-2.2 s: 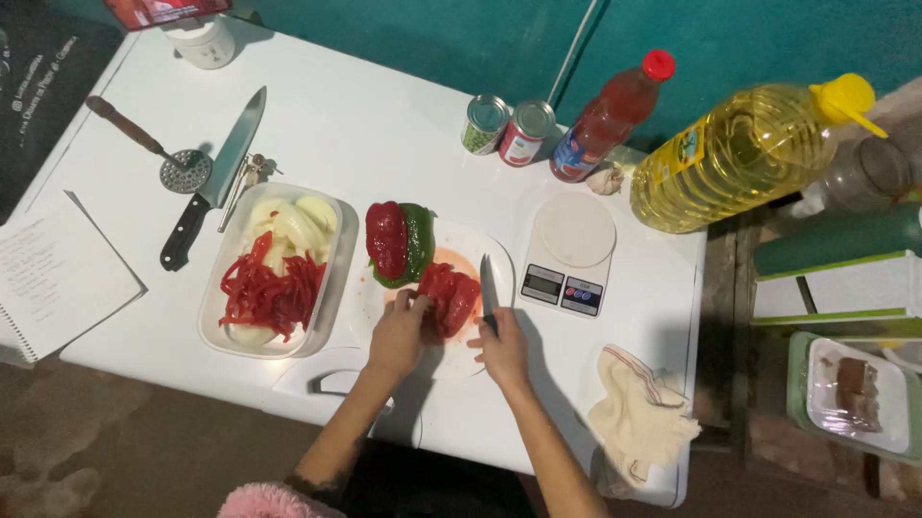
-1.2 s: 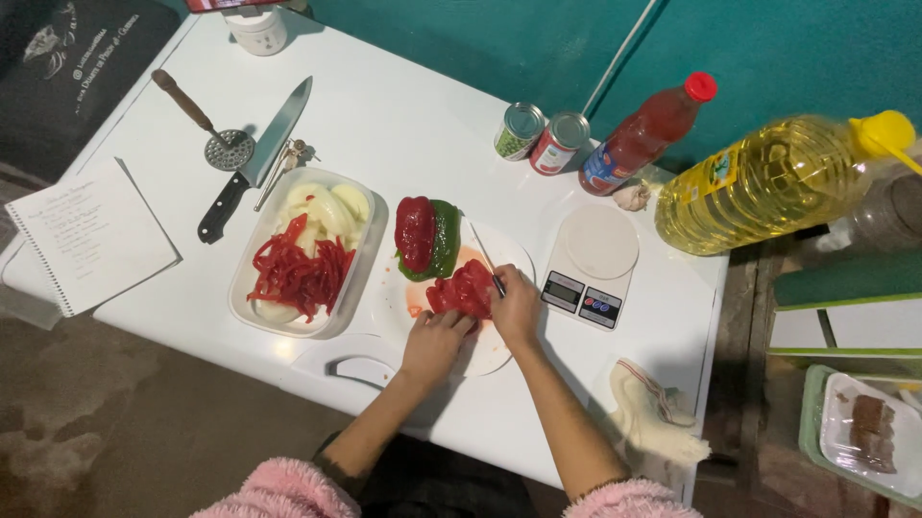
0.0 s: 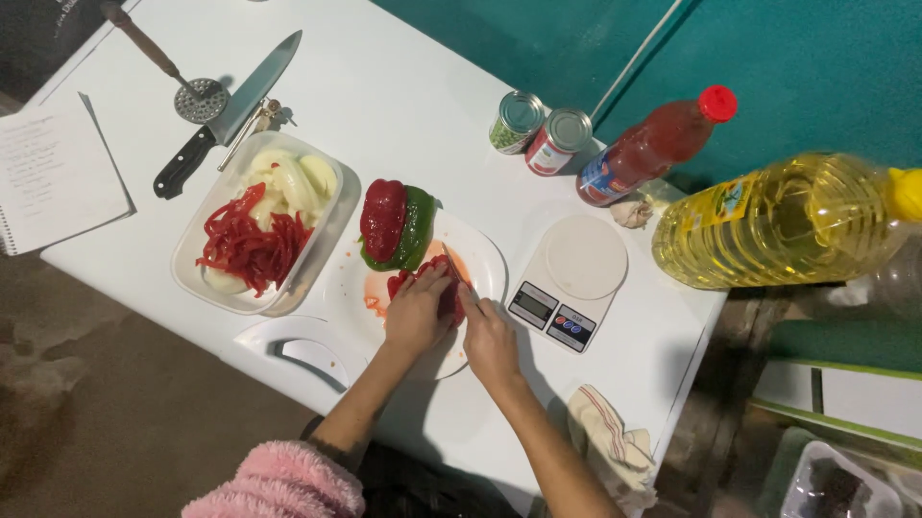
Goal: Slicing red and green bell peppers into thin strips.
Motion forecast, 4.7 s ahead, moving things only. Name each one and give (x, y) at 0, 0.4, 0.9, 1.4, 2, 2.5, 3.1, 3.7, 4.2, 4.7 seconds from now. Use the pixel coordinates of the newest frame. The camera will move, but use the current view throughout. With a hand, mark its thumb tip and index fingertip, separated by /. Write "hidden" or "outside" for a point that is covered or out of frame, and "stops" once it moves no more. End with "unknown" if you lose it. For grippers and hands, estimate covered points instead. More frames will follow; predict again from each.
small black-handled knife: (461, 281) (477, 329) (466, 299) (461, 286) (472, 323) (468, 352) (452, 283) (469, 336) (470, 339) (471, 346)
right hand: (475, 317)/(464, 286) (500, 381)/(487, 338) (478, 337)/(472, 304) (472, 324)/(464, 290) (490, 369)/(478, 322) (492, 400)/(481, 363) (465, 323)/(461, 289) (485, 386)/(476, 340) (487, 399)/(477, 353) (486, 405)/(481, 357)

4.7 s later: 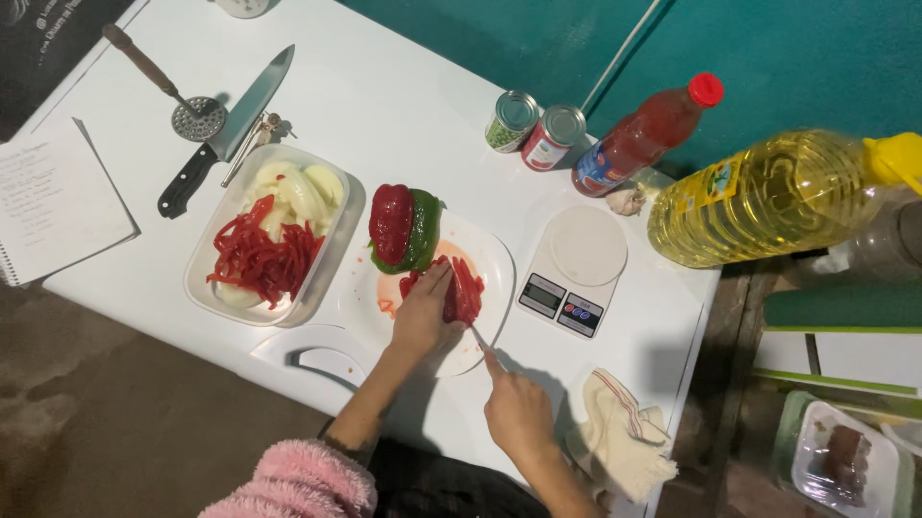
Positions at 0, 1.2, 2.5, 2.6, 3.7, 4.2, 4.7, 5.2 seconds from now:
small black-handled knife: (481, 342) (455, 286) (475, 326) (478, 337) (452, 285) (457, 296) (480, 348) (452, 288)
right hand: (501, 398)/(492, 352) (473, 325)/(463, 292) (494, 367)/(479, 325) (497, 384)/(483, 340) (472, 323)/(460, 289) (475, 341)/(463, 300) (508, 399)/(491, 355) (467, 323)/(458, 290)

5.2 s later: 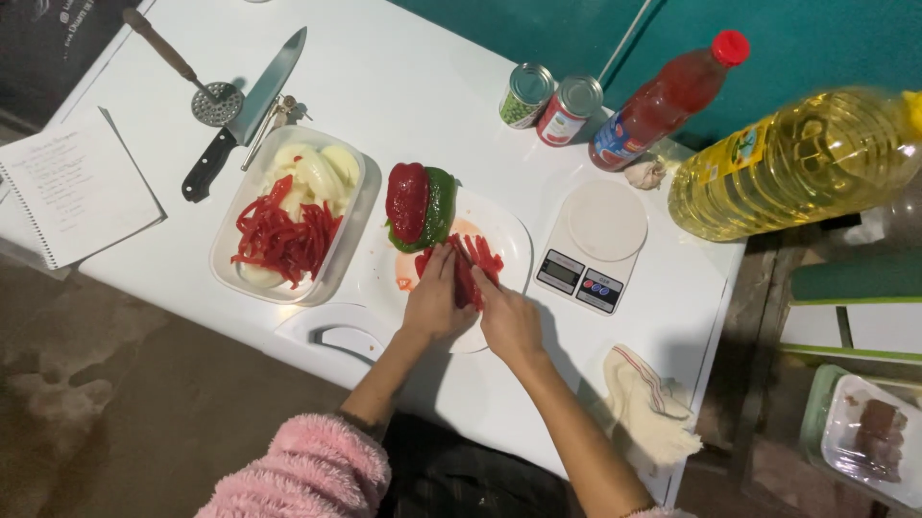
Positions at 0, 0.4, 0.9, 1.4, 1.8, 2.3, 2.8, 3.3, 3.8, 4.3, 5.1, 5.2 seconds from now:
small black-handled knife: (471, 265) (472, 261) (472, 262) (489, 328) (487, 313) (492, 319) (489, 311) (492, 299) (493, 296) (490, 263) (472, 255) (480, 272)
sliced red bell pepper pieces: (465, 269) (466, 267) (466, 266) (471, 272) (463, 268) (451, 258) (446, 259) (444, 256) (440, 257) (460, 269) stops
left hand: (471, 310)/(449, 248) (473, 306)/(453, 248) (460, 293)/(455, 254) (462, 291)/(454, 252) (474, 316)/(476, 307) (478, 298)/(475, 290) (474, 292)/(471, 277) (473, 293)/(472, 285) (475, 294)/(471, 285) (469, 297)/(463, 267) (467, 302)/(461, 247) (470, 301)/(462, 245)
right hand: (487, 300)/(477, 266) (485, 302)/(477, 262) (484, 303)/(477, 259) (508, 384)/(499, 336) (506, 370)/(498, 322) (507, 378)/(502, 327) (504, 370)/(499, 324) (508, 343)/(502, 307) (512, 345)/(502, 302) (504, 297)/(493, 266) (487, 304)/(479, 259) (496, 315)/(486, 269)

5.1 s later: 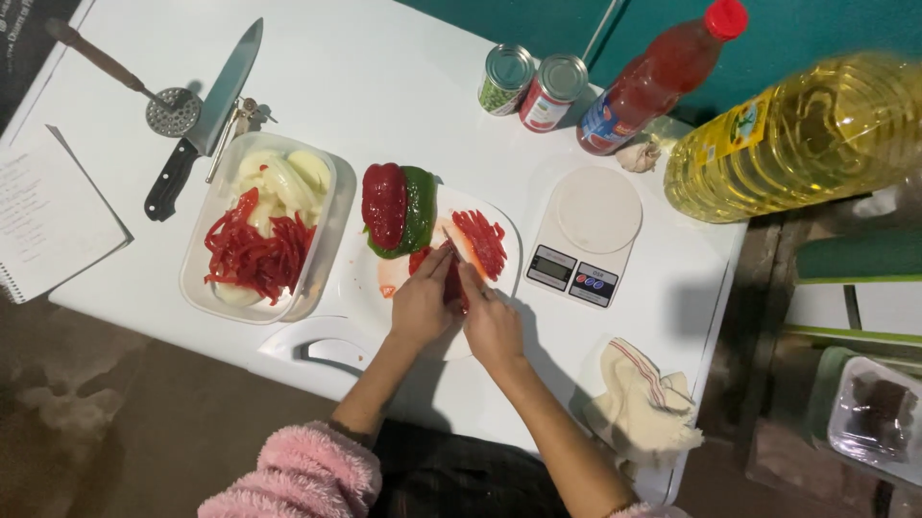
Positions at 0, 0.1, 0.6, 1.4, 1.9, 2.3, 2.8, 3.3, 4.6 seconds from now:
small black-handled knife: (460, 259) (469, 276) (484, 304) (467, 270) (462, 275) (466, 274) (467, 276) (478, 301) (480, 311)
sliced red bell pepper pieces: (447, 276) (452, 277) (453, 278) (447, 276) (445, 273) (450, 273) (447, 271) (451, 274) (434, 254)
left hand: (457, 308)/(447, 251) (460, 307)/(448, 250) (459, 306)/(447, 250) (455, 303)/(441, 264) (455, 304)/(446, 264) (457, 300)/(448, 261) (455, 301)/(449, 261) (456, 300)/(448, 259) (459, 283)/(456, 277)
right hand: (478, 310)/(466, 263) (488, 320)/(475, 273) (509, 356)/(493, 307) (494, 320)/(482, 284) (483, 311)/(467, 277) (487, 313)/(472, 275) (489, 320)/(473, 277) (500, 350)/(484, 303) (502, 367)/(490, 319)

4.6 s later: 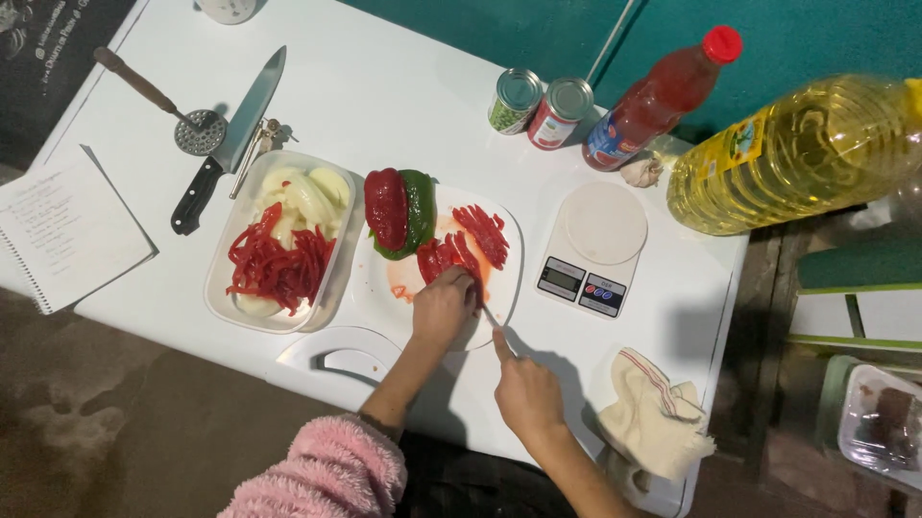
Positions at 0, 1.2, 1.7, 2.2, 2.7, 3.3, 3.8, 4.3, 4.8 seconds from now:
small black-handled knife: (491, 319) (484, 220) (370, 201) (315, 298) (461, 313) (500, 279) (496, 301) (492, 308) (480, 341)
sliced red bell pepper pieces: (448, 263) (460, 294) (460, 294) (460, 294) (460, 294) (460, 294) (460, 294) (460, 294) (436, 297)
white plate: (438, 268) (452, 296) (452, 296) (452, 296) (452, 296) (446, 273) (449, 284) stops
left hand: (471, 292)/(468, 287) (548, 257)/(549, 235) (628, 93)/(652, 82) (485, 37)/outside (492, 165)/(522, 164) (426, 298)/(421, 286) (441, 290)/(423, 281) (421, 295)/(411, 289) (461, 336)/(462, 321)
right hand: (513, 374)/(501, 327) (511, 252)/(495, 236) (388, 220)/(385, 180) (344, 298)/(346, 242) (448, 331)/(453, 290) (497, 321)/(511, 274) (487, 348)/(503, 297) (499, 348)/(498, 312) (495, 387)/(489, 351)

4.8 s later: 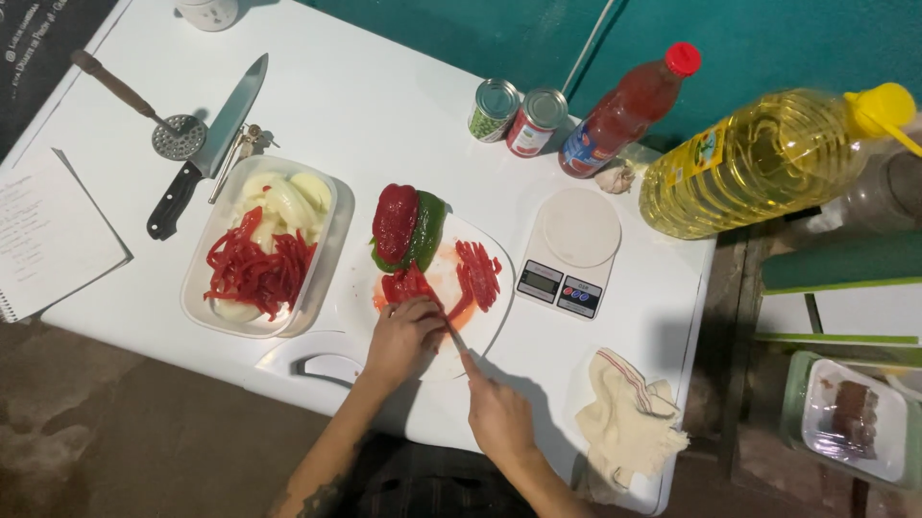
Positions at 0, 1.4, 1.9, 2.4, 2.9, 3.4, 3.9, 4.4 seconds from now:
small black-handled knife: (458, 342) (480, 323) (462, 310) (455, 292) (452, 290) (464, 347) (457, 308) (451, 317)
sliced red bell pepper pieces: (413, 295) (437, 306) (445, 301) (442, 292) (438, 291) (438, 295) (440, 301) (433, 298)
left hand: (439, 338)/(440, 323) (439, 326)/(431, 294) (443, 317)/(442, 286) (442, 331)/(445, 281) (443, 330)/(443, 275) (444, 331)/(441, 275) (441, 331)/(439, 278) (438, 323)/(435, 278)
right hand: (473, 387)/(467, 352) (490, 367)/(488, 331) (468, 358)/(467, 316) (460, 331)/(462, 295) (461, 338)/(460, 297) (482, 404)/(474, 356) (465, 350)/(462, 313) (464, 368)/(459, 319)

